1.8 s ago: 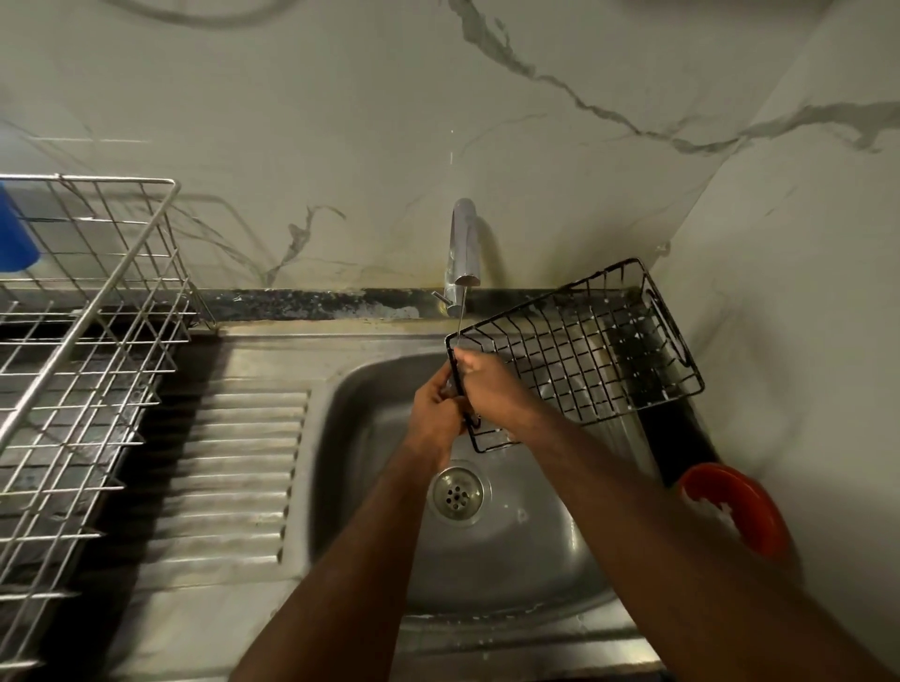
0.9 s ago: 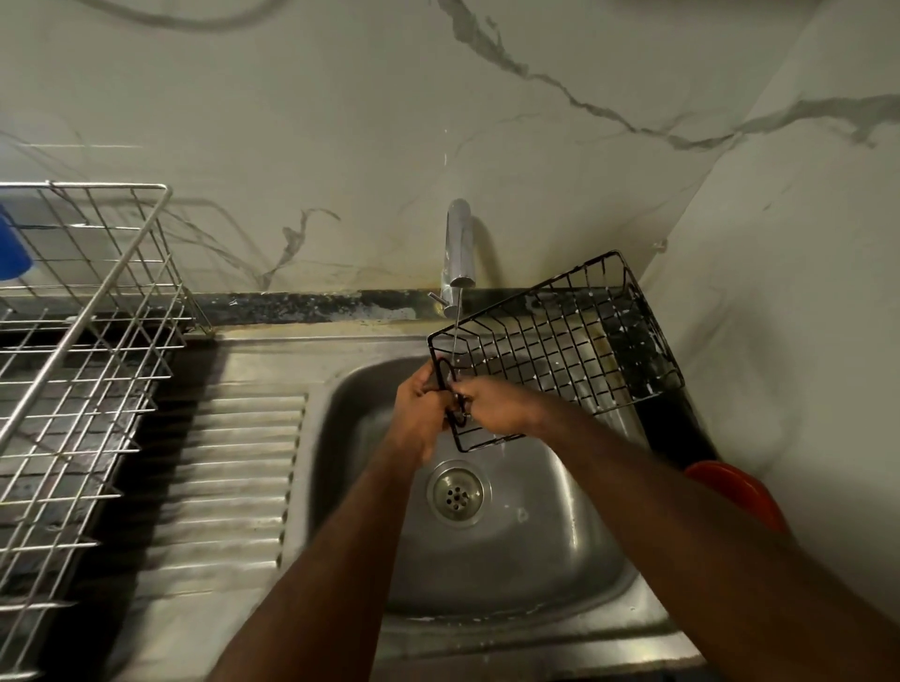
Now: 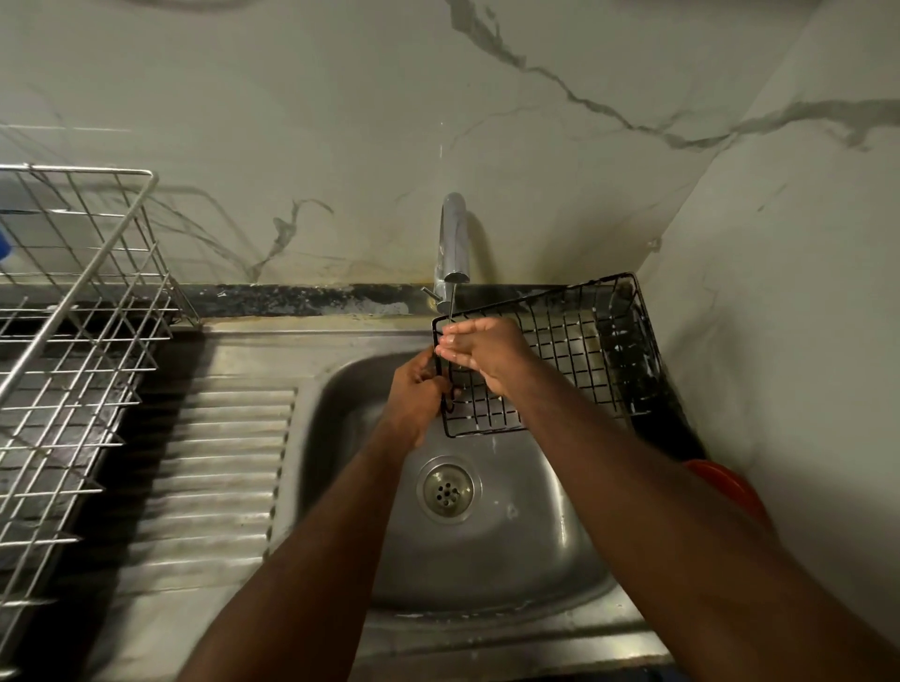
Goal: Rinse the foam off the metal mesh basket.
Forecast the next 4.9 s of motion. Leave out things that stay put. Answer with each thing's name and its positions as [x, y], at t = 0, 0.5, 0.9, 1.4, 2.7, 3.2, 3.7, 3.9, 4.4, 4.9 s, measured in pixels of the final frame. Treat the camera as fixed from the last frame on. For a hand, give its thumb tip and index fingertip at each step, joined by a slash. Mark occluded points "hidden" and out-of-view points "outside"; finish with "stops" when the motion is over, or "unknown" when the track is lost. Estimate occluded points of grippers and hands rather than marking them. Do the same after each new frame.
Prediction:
black wire mesh basket: [551, 359] [532, 376] [542, 424] [529, 435] [518, 423] [492, 441] [509, 442] [517, 435] [534, 437] [537, 421]
left hand: [449, 386]/[459, 349] [440, 361]/[454, 346] [458, 372]/[469, 359] [437, 370]/[434, 382] [418, 347]/[426, 354] [393, 364]/[400, 365] [407, 361]/[419, 366] [412, 351]/[427, 351] [430, 346]/[442, 353] [436, 347]/[444, 347]
right hand: [445, 346]/[443, 338] [494, 292]/[492, 280] [550, 353]/[544, 349] [539, 363]/[543, 367] [549, 359]/[548, 348] [526, 383]/[522, 377] [541, 382]/[538, 381] [552, 374]/[548, 375] [566, 369]/[567, 366] [572, 363]/[571, 361]

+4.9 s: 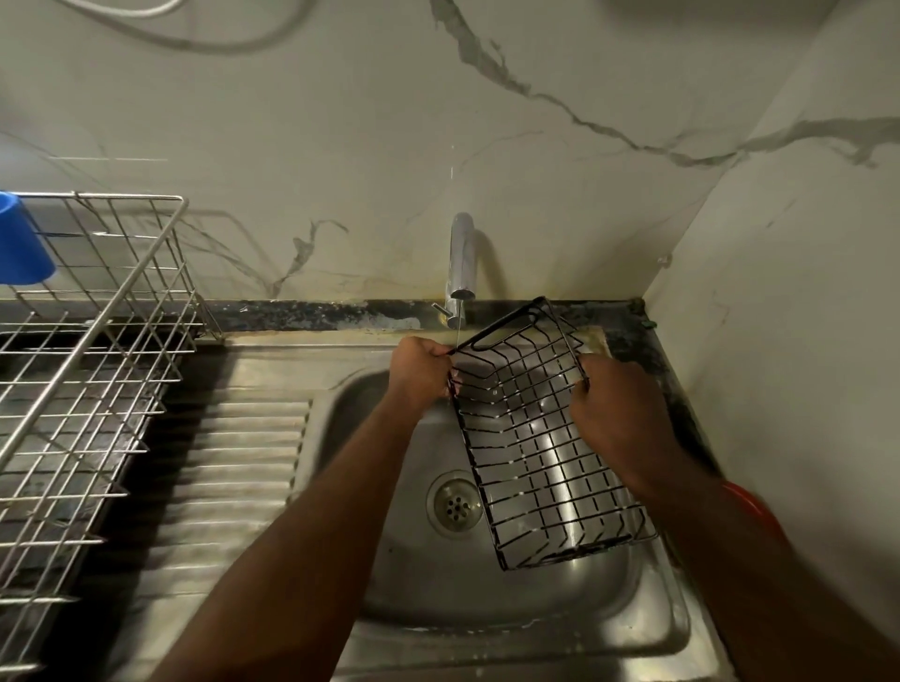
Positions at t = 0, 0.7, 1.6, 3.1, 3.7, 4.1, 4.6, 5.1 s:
black wire mesh basket: [544, 436] [536, 420] [490, 442] [497, 440] [491, 441] [507, 434] [517, 430] [510, 411]
left hand: [445, 362]/[453, 362] [450, 369]/[460, 359] [418, 360]/[425, 363] [428, 345]/[437, 358] [416, 342]/[426, 364] [429, 340]/[438, 358] [451, 358]/[457, 348] [454, 345]/[455, 339]
right hand: [578, 378]/[577, 376] [562, 364]/[564, 345] [533, 384]/[527, 409] [547, 374]/[539, 396] [543, 376]/[533, 398] [556, 368]/[546, 386] stops

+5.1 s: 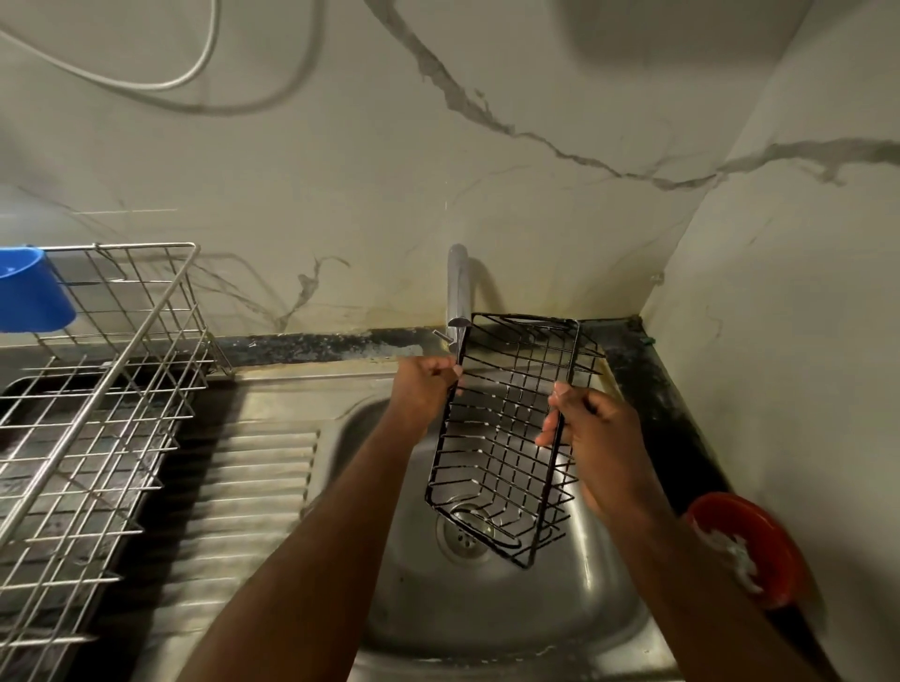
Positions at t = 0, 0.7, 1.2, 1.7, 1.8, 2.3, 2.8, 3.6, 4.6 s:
black wire mesh basket: [512, 433] [509, 439] [519, 424] [522, 415] [521, 414] [520, 408] [524, 400] [526, 393] [545, 372]
left hand: [455, 370]/[456, 364] [441, 391]/[456, 385] [446, 379]/[462, 373] [450, 371]/[465, 365] [448, 367]/[468, 360] [447, 372]/[467, 361] [451, 360]/[471, 348] [438, 415]/[462, 407] [449, 398]/[476, 384]
right hand: [559, 387]/[544, 404] [548, 396]/[536, 416] [561, 384]/[546, 402] [562, 381]/[546, 396] [562, 380]/[546, 395] [561, 381]/[546, 393] [565, 380]/[550, 388] [566, 380]/[549, 399] [591, 364]/[572, 378]

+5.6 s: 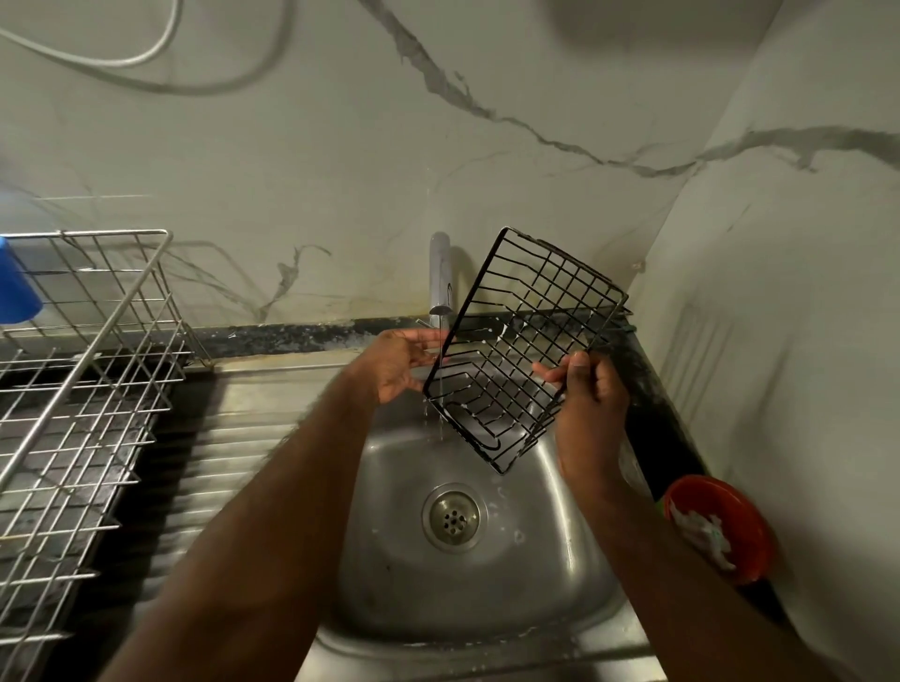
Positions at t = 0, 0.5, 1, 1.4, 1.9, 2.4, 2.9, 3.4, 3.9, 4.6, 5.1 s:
black wire mesh basket: [525, 347] [523, 353] [500, 380] [494, 382] [496, 386] [492, 400] [484, 414] [485, 425] [484, 443] [484, 427] [478, 410]
left hand: [423, 359]/[452, 344] [436, 354]/[453, 340] [430, 369]/[444, 364] [425, 367]/[441, 365] [427, 366]/[441, 369] [421, 377]/[437, 379] [415, 386]/[425, 392] [421, 392]/[426, 401] [419, 411]/[424, 419] [419, 393]/[427, 398] [419, 364]/[432, 375]
right hand: [581, 356]/[560, 368] [587, 359]/[564, 370] [572, 348]/[551, 361] [564, 345]/[545, 359] [568, 350]/[550, 361] [568, 363]/[549, 375] [560, 369]/[543, 386] [563, 371]/[543, 395] [553, 376]/[541, 410] [566, 389]/[546, 403] [550, 397]/[539, 401]

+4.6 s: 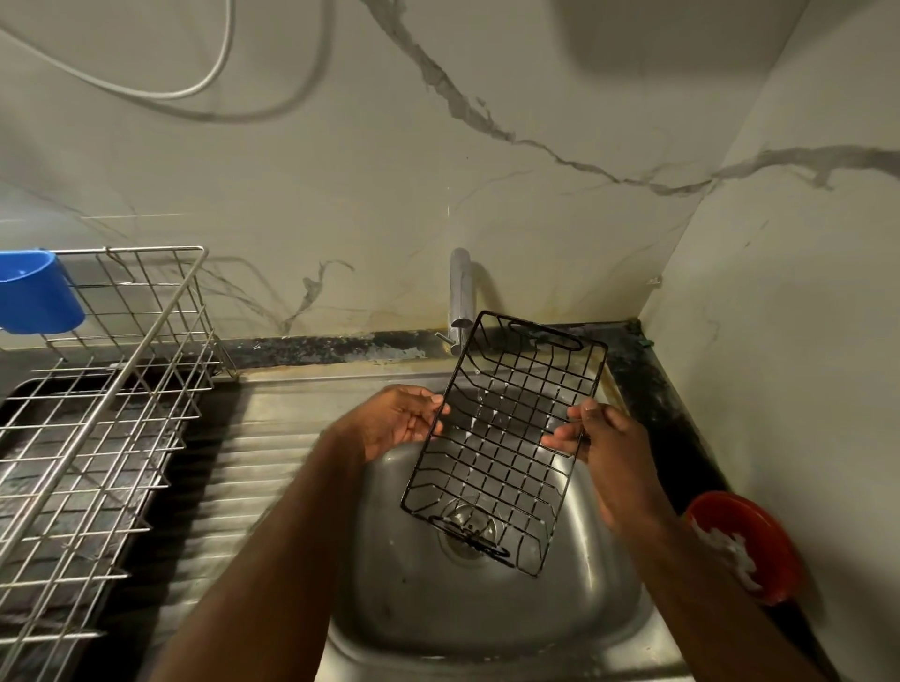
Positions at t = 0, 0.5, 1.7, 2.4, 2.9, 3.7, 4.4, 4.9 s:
black wire mesh basket: [503, 439] [497, 421] [491, 431] [486, 432] [491, 431] [513, 433] [524, 440] [533, 446]
left hand: [439, 404]/[447, 409] [439, 376]/[451, 387] [442, 391]/[450, 388] [441, 389]/[443, 392] [429, 387]/[412, 366] [403, 447]/[411, 473] [408, 438]/[425, 445] [413, 431]/[428, 438]
right hand: [585, 402]/[565, 416] [569, 409]/[559, 413] [451, 364]/[450, 354] [542, 370]/[543, 357] [562, 380]/[559, 378] [602, 413]/[613, 387] [621, 430]/[627, 396] [630, 445]/[633, 415]

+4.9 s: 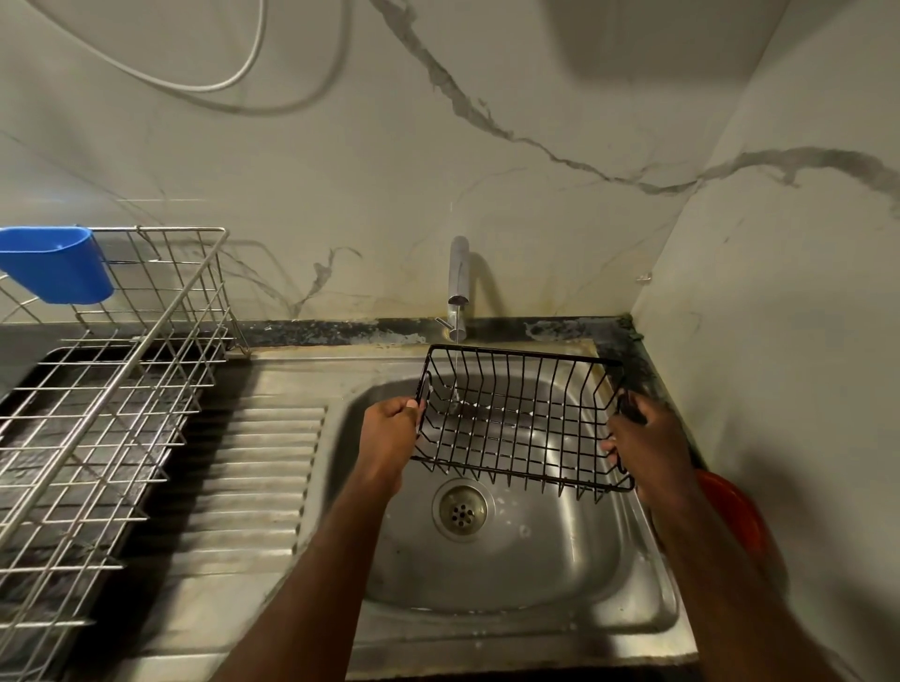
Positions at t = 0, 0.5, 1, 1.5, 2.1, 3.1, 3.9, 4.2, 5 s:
black wire mesh basket: [522, 420] [522, 417] [525, 418] [525, 432] [484, 446] [464, 448] [449, 454] [449, 450] [443, 433]
left hand: [411, 403]/[424, 410] [411, 395]/[431, 401] [418, 390]/[436, 389] [429, 382]/[437, 390] [426, 365]/[427, 382] [391, 380]/[374, 379] [368, 425]/[396, 426] [366, 424]/[388, 422] [359, 414]/[375, 406]
right hand: [612, 422]/[617, 396] [607, 419]/[613, 402] [613, 420]/[624, 401] [608, 452]/[628, 429] [575, 462]/[620, 423] [512, 420]/[502, 397] [495, 418]/[483, 396] [493, 413]/[483, 391] [486, 394]/[478, 373]

